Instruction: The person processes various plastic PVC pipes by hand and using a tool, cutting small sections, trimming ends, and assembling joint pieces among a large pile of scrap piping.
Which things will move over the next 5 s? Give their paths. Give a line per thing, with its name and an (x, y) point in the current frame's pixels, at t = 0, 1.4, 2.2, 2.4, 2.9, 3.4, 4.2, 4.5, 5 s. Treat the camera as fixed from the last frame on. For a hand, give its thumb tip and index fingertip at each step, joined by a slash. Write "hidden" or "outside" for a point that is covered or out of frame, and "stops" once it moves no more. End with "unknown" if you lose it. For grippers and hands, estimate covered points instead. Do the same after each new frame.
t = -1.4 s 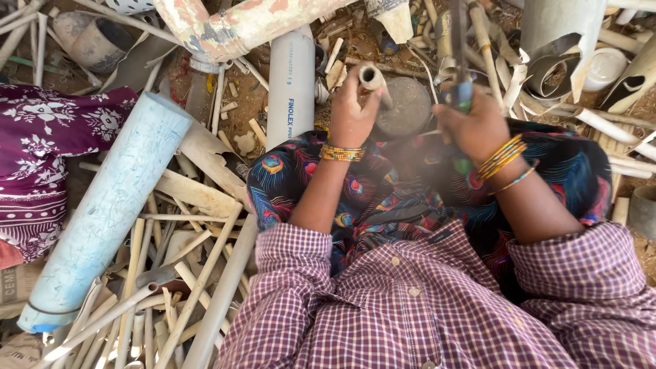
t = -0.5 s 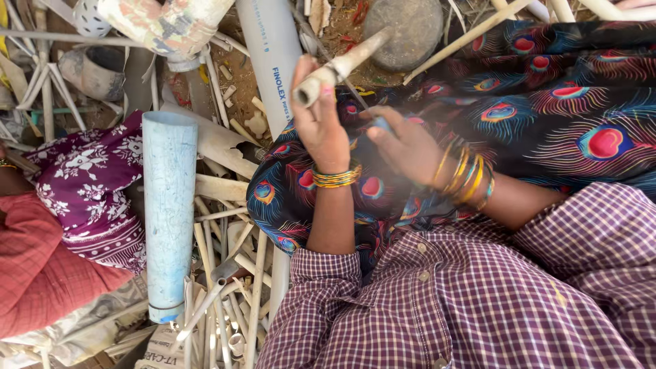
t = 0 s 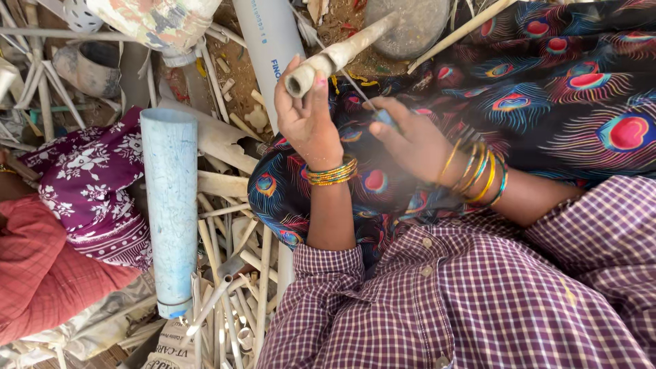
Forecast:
long knife with blue-green handle: (357, 89) (364, 91) (369, 82) (370, 87) (371, 84) (373, 83) (356, 95) (356, 95) (370, 82)

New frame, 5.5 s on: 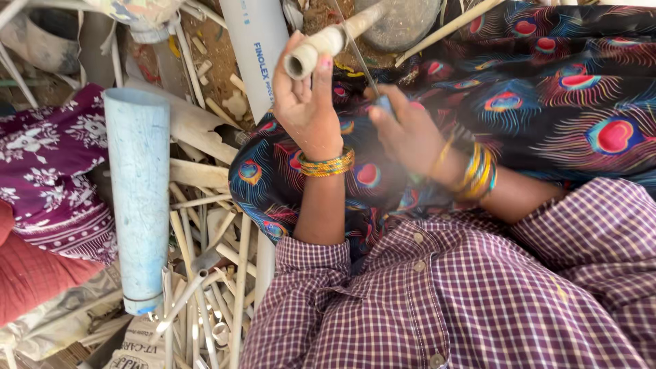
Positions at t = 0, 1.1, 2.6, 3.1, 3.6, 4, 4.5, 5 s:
long knife with blue-green handle: (367, 74) (362, 70) (350, 81) (357, 67) (364, 59) (348, 66) (373, 64) (371, 65)
left hand: (322, 59)/(293, 38) (327, 60)/(300, 44) (321, 57)/(293, 47) (324, 58)/(295, 48) (327, 57)/(296, 40) (325, 56)/(298, 36) (335, 53)/(306, 33) (342, 52)/(314, 48)

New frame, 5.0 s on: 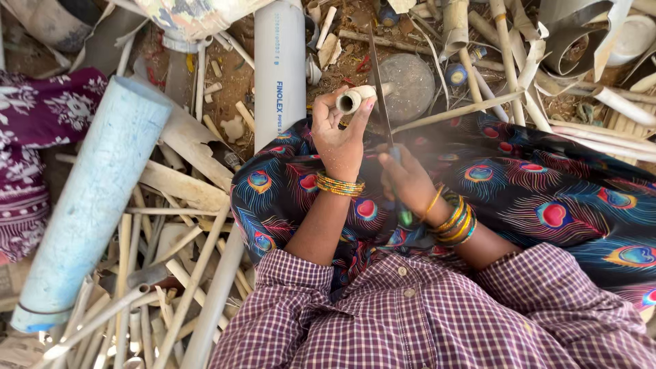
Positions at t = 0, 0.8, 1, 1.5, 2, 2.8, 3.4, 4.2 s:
short cream PVC pipe with coupling: (364, 96) (368, 92) (369, 93) (372, 93) (372, 94) (377, 96) (384, 101) (389, 100)
long knife with blue-green handle: (385, 121) (387, 120) (381, 126) (378, 133) (377, 133) (374, 142) (380, 135) (388, 126)
left hand: (369, 103)/(347, 94) (356, 105)/(336, 80) (356, 105)/(337, 85) (355, 104)/(338, 81) (348, 106)/(332, 78) (338, 106)/(340, 81) (351, 112)/(339, 82) (364, 113)/(345, 79)
right hand: (382, 160)/(376, 152) (384, 156)/(377, 153) (382, 164)/(377, 156) (381, 166)/(378, 154) (382, 165)/(377, 157) (383, 177)/(370, 160) (386, 173)/(380, 156) (390, 164)/(383, 150)

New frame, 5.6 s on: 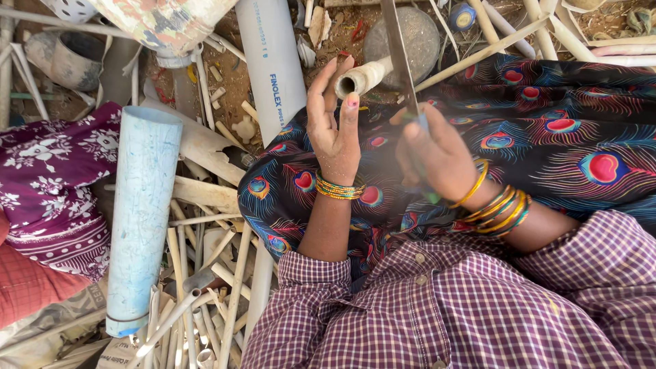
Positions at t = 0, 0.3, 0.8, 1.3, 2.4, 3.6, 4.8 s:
short cream PVC pipe with coupling: (367, 75) (370, 74) (372, 75) (372, 75) (369, 89) (363, 80) (364, 80)
long knife with blue-green handle: (408, 87) (384, 98) (378, 113) (366, 113) (365, 121) (364, 106) (364, 107)
left hand: (352, 94)/(332, 62) (354, 97)/(333, 64) (347, 99)/(321, 65) (344, 103)/(315, 62) (325, 105)/(315, 65) (364, 91)/(335, 67) (361, 93)/(338, 72)
right hand: (407, 130)/(392, 122) (400, 141)/(379, 136) (394, 148)/(382, 133) (392, 157)/(379, 134) (388, 153)/(383, 134) (388, 148)/(387, 123) (392, 154)/(392, 126)

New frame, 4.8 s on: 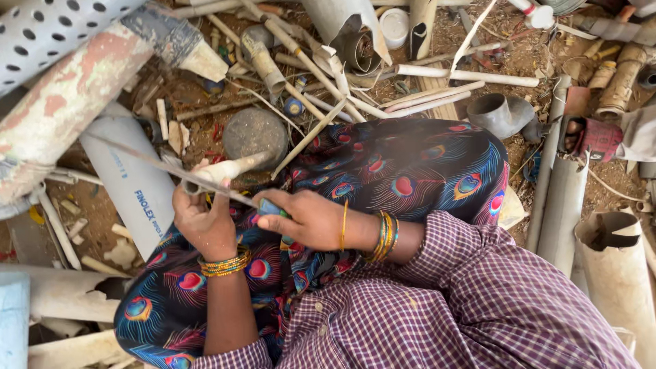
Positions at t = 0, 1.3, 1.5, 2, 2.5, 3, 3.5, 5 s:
short cream PVC pipe with coupling: (226, 171) (227, 164) (228, 154) (222, 127) (222, 134) (223, 142) (219, 142) (228, 131)
long knife with blue-green handle: (226, 192) (241, 185) (250, 180) (256, 144) (248, 150) (247, 154) (246, 151) (264, 146)
left hand: (226, 182)/(199, 171) (229, 172)/(208, 155) (232, 166)/(203, 151) (237, 141)/(210, 127) (240, 144)/(214, 132) (235, 143)/(210, 131) (230, 142)/(201, 132) (245, 138)/(217, 132)
right hand: (261, 222)/(258, 200) (264, 206)/(259, 191) (267, 200)/(261, 189) (284, 169)/(287, 177) (275, 174)/(276, 180) (274, 177)/(268, 176) (276, 181)/(271, 166) (288, 176)/(287, 175)

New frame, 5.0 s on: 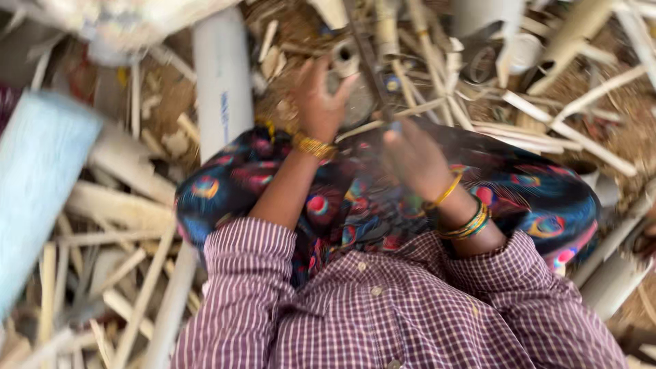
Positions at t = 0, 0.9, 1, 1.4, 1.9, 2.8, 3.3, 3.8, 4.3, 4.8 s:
short cream PVC pipe with coupling: (342, 64) (344, 64) (345, 59) (347, 59) (345, 57) (353, 73) (344, 59) (345, 60) (348, 62) (344, 67)
left hand: (353, 79)/(331, 60) (357, 70)/(333, 57) (358, 69)/(335, 55) (354, 74)/(338, 45) (354, 72)/(335, 47) (359, 85)/(352, 62) (356, 72)/(338, 51) (355, 75)/(339, 50) (354, 77)/(337, 53) (356, 77)/(338, 46)
right hand: (387, 132)/(381, 131) (382, 131)/(371, 117) (382, 127)/(371, 114) (382, 123)/(370, 111) (383, 125)/(371, 110) (382, 137)/(368, 119) (390, 129)/(374, 117) stops

